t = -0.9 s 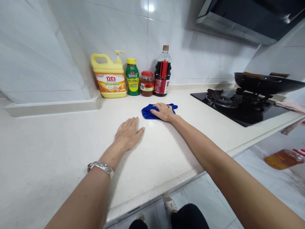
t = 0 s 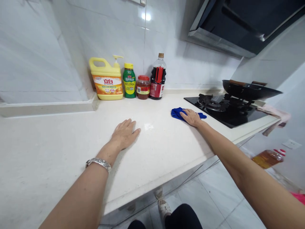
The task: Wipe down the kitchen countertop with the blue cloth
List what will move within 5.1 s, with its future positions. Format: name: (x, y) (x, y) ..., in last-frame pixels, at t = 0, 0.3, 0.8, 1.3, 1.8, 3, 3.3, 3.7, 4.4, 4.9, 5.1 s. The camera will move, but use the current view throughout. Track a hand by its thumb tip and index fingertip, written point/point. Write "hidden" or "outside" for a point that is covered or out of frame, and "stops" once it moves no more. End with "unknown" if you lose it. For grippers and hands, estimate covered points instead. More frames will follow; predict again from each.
blue cloth: (187, 114) (192, 117) (194, 121) (192, 126) (186, 132) (161, 139) (155, 137) (152, 133) (151, 129) (151, 127) (151, 127)
left hand: (139, 129)/(134, 122) (139, 129)/(134, 122) (138, 129)/(134, 122) (139, 129)/(134, 121) (139, 129)/(134, 121) (136, 118)/(135, 122) (137, 118)/(135, 123) (136, 119)/(135, 122) (137, 123)/(135, 122) stops
right hand: (181, 113)/(181, 111) (184, 115)/(186, 114) (186, 120)/(188, 117) (183, 126)/(184, 122) (178, 134)/(178, 127) (155, 149)/(151, 137) (147, 146)/(146, 134) (144, 141)/(142, 130) (141, 134)/(141, 126) (142, 130)/(142, 124) (142, 130)/(141, 124)

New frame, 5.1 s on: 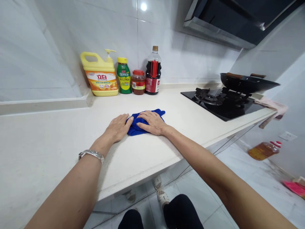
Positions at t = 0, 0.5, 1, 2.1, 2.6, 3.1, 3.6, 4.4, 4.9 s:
blue cloth: (145, 122) (151, 118) (153, 118) (147, 126) (151, 119) (153, 119) (156, 129) (159, 133) (160, 128)
right hand: (136, 125)/(136, 119) (143, 118)/(144, 114) (145, 118)/(147, 114) (139, 129)/(138, 122) (143, 118)/(147, 114) (145, 120)/(148, 115) (151, 133)/(150, 123) (155, 136)/(153, 128) (154, 130)/(153, 122)

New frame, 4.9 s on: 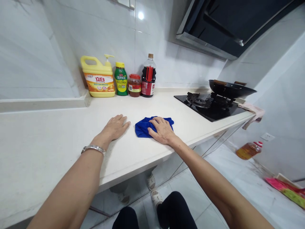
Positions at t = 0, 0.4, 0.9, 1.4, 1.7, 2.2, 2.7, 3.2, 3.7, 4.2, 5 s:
blue cloth: (153, 127) (153, 127) (155, 127) (156, 132) (158, 134) (160, 128) (162, 123) (162, 121) (166, 126) (174, 124) (174, 124)
right hand: (148, 129)/(148, 122) (148, 129)/(148, 122) (149, 129)/(150, 124) (152, 135)/(152, 128) (154, 137)/(154, 132) (155, 128)/(156, 124) (157, 122)/(158, 117) (157, 120)/(158, 115) (164, 128)/(161, 122) (171, 123)/(169, 119) (171, 124)/(169, 119)

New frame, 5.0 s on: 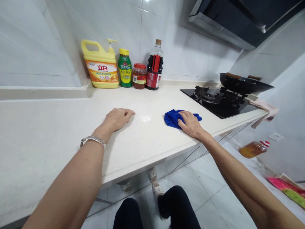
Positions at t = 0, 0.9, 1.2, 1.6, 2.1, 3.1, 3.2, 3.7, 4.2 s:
blue cloth: (181, 119) (179, 123) (178, 121) (176, 116) (173, 112) (172, 107) (174, 106) (185, 106) (201, 115)
right hand: (178, 120)/(176, 114) (176, 124)/(173, 117) (175, 121)/(173, 115) (172, 117)/(170, 111) (169, 112)/(168, 107) (168, 106)/(169, 102) (169, 105)/(170, 102) (179, 105)/(182, 102) (197, 114)/(199, 110)

